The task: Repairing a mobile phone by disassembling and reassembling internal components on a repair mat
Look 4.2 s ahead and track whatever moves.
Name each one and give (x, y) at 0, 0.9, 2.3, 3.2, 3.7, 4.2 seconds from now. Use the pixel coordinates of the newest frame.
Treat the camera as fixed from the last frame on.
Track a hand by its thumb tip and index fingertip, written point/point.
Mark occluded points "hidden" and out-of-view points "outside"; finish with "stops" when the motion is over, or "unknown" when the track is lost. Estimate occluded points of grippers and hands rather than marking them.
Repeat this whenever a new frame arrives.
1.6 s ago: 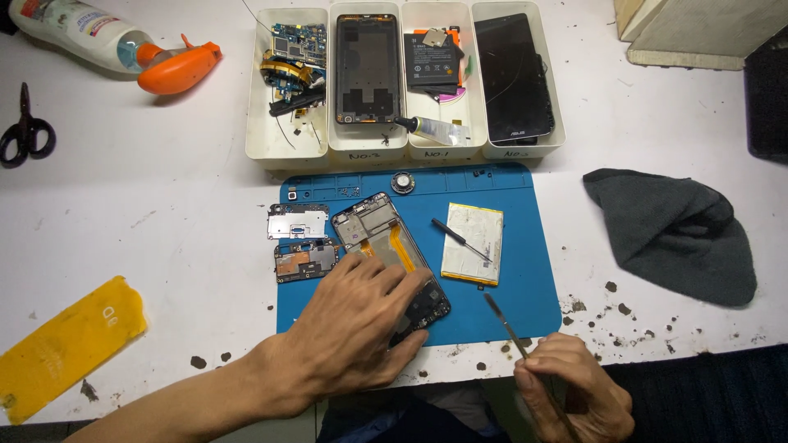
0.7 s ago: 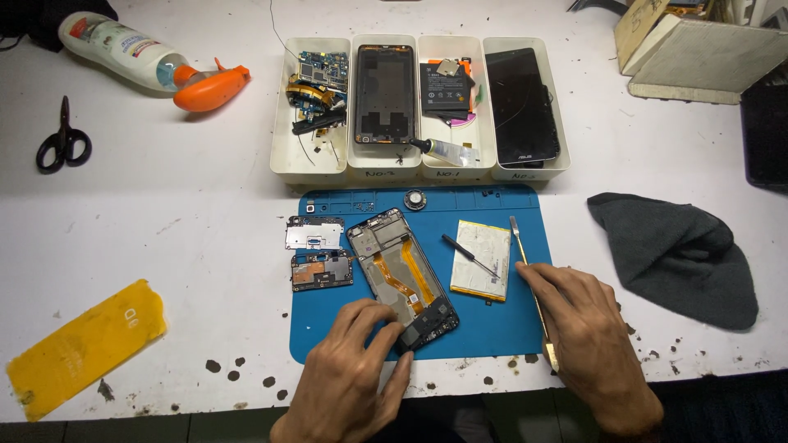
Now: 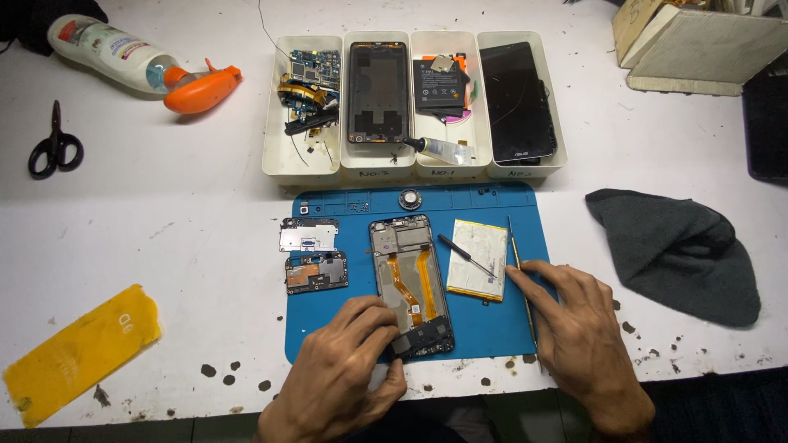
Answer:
black speaker module: (421, 338) (421, 338) (411, 331) (401, 333) (397, 337) (390, 333)
left hand: (401, 357)/(397, 332) (398, 360)/(396, 333) (388, 348)/(387, 316) (390, 347)/(388, 337) (382, 348)/(379, 345) (382, 352)/(367, 325)
right hand: (533, 308)/(512, 267) (535, 301)/(524, 264) (442, 345)/(443, 309) (434, 352)/(434, 339) (440, 348)/(437, 339) (426, 352)/(434, 334)

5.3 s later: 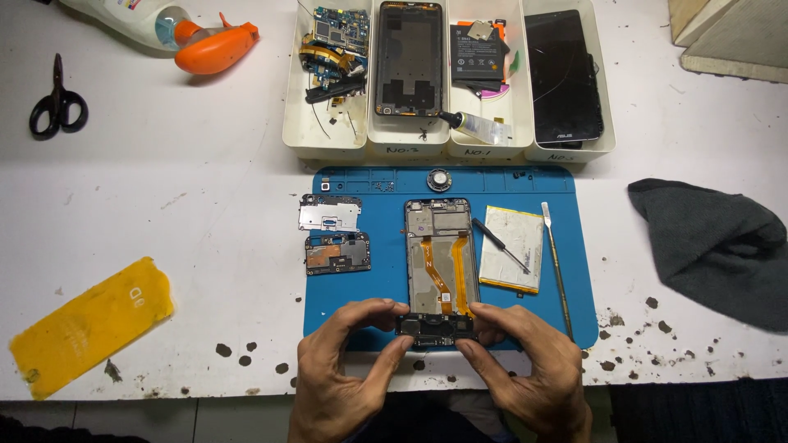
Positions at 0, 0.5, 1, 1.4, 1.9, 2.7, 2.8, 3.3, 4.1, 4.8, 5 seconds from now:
black speaker module: (436, 326) (435, 326) (438, 329) (438, 332) (438, 332) (435, 332) (432, 333) (432, 343) (397, 327) (340, 291) (335, 288)
left hand: (411, 342)/(391, 299) (410, 343)/(392, 298) (406, 338)/(394, 302) (402, 332)/(403, 313) (416, 346)/(407, 310) (417, 351)/(406, 318) (416, 352)/(403, 317) (414, 365)/(401, 327) (378, 350)/(364, 317) (321, 314)/(313, 276) (314, 310)/(307, 274)
right hand: (461, 342)/(475, 304) (457, 344)/(473, 302) (462, 340)/(465, 319) (461, 343)/(467, 308) (457, 346)/(468, 304) (463, 344)/(464, 333) (459, 345)/(461, 338) (460, 355)/(462, 350) (505, 364)/(500, 361) (455, 346)/(461, 330) (455, 345)/(462, 333)

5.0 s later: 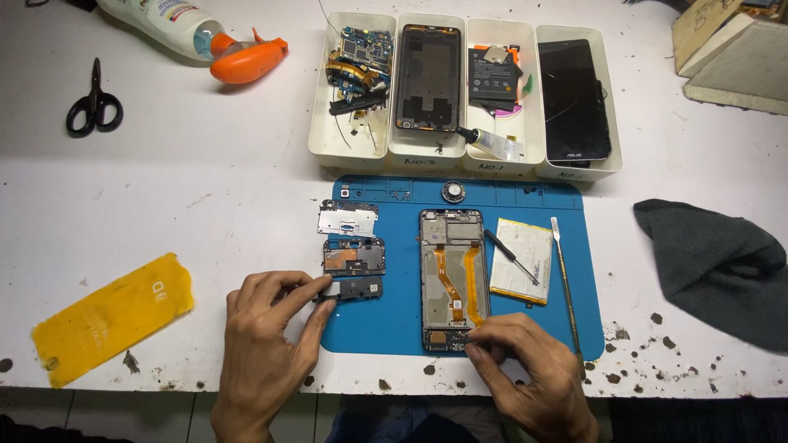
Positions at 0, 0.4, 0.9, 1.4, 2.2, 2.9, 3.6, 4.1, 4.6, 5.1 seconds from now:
left hand: (330, 310)/(325, 275) (331, 310)/(327, 272) (332, 313)/(322, 276) (319, 261)/(327, 220) (313, 262)/(324, 216) (383, 275)/(365, 226) (387, 263)/(361, 213) (348, 264)/(343, 237) (352, 264)/(351, 235) (387, 329)/(382, 322)
right hand: (468, 349)/(475, 338) (471, 350)/(477, 336) (471, 349)/(478, 335) (470, 349)/(477, 337) (468, 353)/(475, 340) (467, 354)/(472, 340) (464, 355)/(469, 342) (465, 354)/(470, 341) (511, 330)/(519, 311) (542, 328)/(538, 312)

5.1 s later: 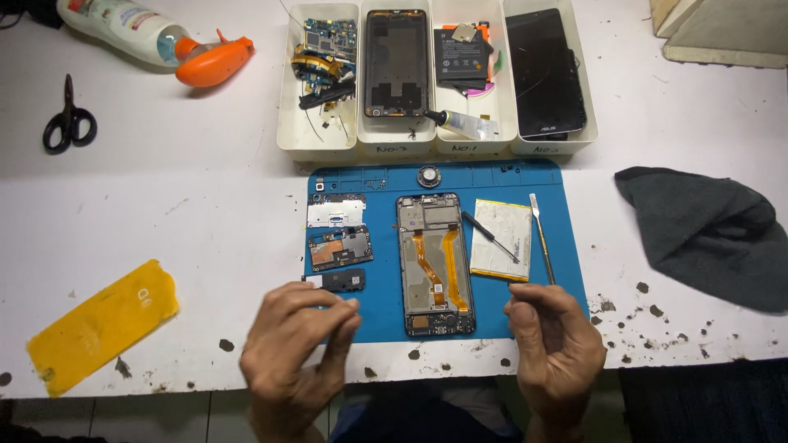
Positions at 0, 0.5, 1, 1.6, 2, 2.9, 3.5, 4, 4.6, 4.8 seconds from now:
left hand: (361, 318)/(355, 312) (398, 327)/(392, 319) (410, 330)/(399, 319) (419, 346)/(391, 359) (419, 348)/(396, 355) (414, 343)/(403, 342) (428, 348)/(429, 320) (422, 347)/(418, 322) (418, 348)/(377, 362) (418, 350)/(375, 367)
right hand: (519, 305)/(516, 290) (498, 316)/(503, 302) (491, 327)/(493, 319) (468, 347)/(473, 337) (443, 380)/(452, 372) (438, 376)/(451, 373) (440, 355)/(441, 321) (438, 351)/(442, 320) (448, 335)/(461, 333) (448, 335)/(460, 331)

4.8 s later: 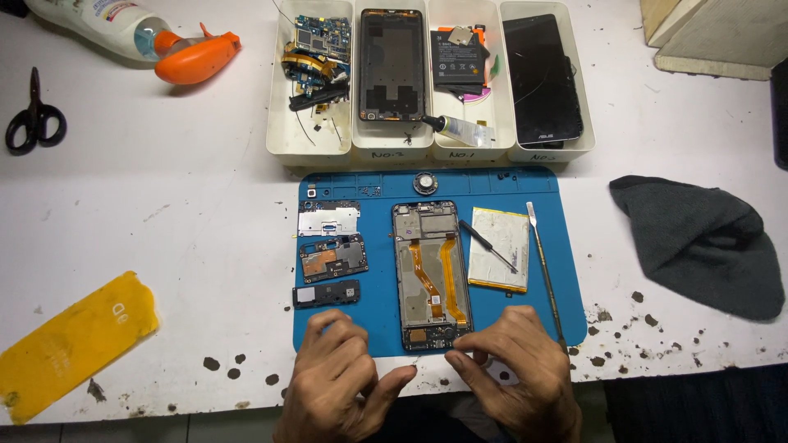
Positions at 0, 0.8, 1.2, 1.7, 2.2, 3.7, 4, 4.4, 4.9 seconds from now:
metal spudger: (547, 281) (547, 281) (547, 281) (547, 281) (547, 281) (547, 281) (563, 285) (594, 267) (647, 158)
small black screwdriver: (488, 246) (477, 237) (459, 252) (442, 262) (438, 270) (380, 272) stops
left hand: (416, 369)/(371, 386) (368, 341)/(356, 325) (358, 248)/(348, 246) (354, 210)/(348, 206) (356, 219)/(366, 198) (329, 198)/(346, 189) (387, 221)/(396, 210) (440, 275)/(463, 257) (479, 276)/(481, 217)
right hand: (446, 352)/(459, 346) (476, 243)/(471, 217) (456, 255)/(443, 228) (440, 269)/(433, 247) (469, 283)/(431, 277) (536, 257)/(556, 236) (540, 279)/(546, 250) (569, 273)/(560, 229) (584, 172)/(577, 171)

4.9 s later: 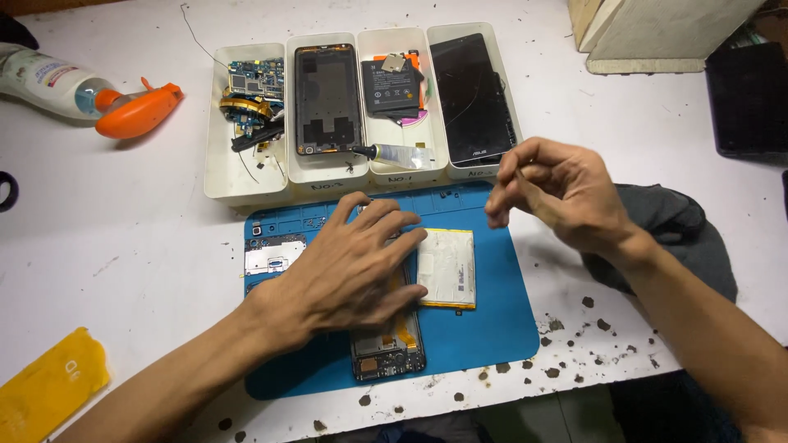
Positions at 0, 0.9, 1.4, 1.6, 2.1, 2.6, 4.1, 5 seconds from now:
metal spudger: (522, 180) (450, 257) (438, 260) (463, 230) (509, 197) (482, 197) (518, 167) (513, 166)
left hand: (424, 296)/(421, 237) (377, 378)/(379, 347) (369, 377)/(368, 348) (393, 382)/(387, 346) (444, 378)/(438, 300) (445, 374)/(442, 300) stops
right hand: (507, 186)/(500, 185) (454, 321)/(442, 242) (449, 318)/(433, 240) (465, 250)/(448, 216) (529, 173)/(460, 218) (482, 216)/(464, 215) (516, 153)/(514, 145) (515, 152)/(514, 159)

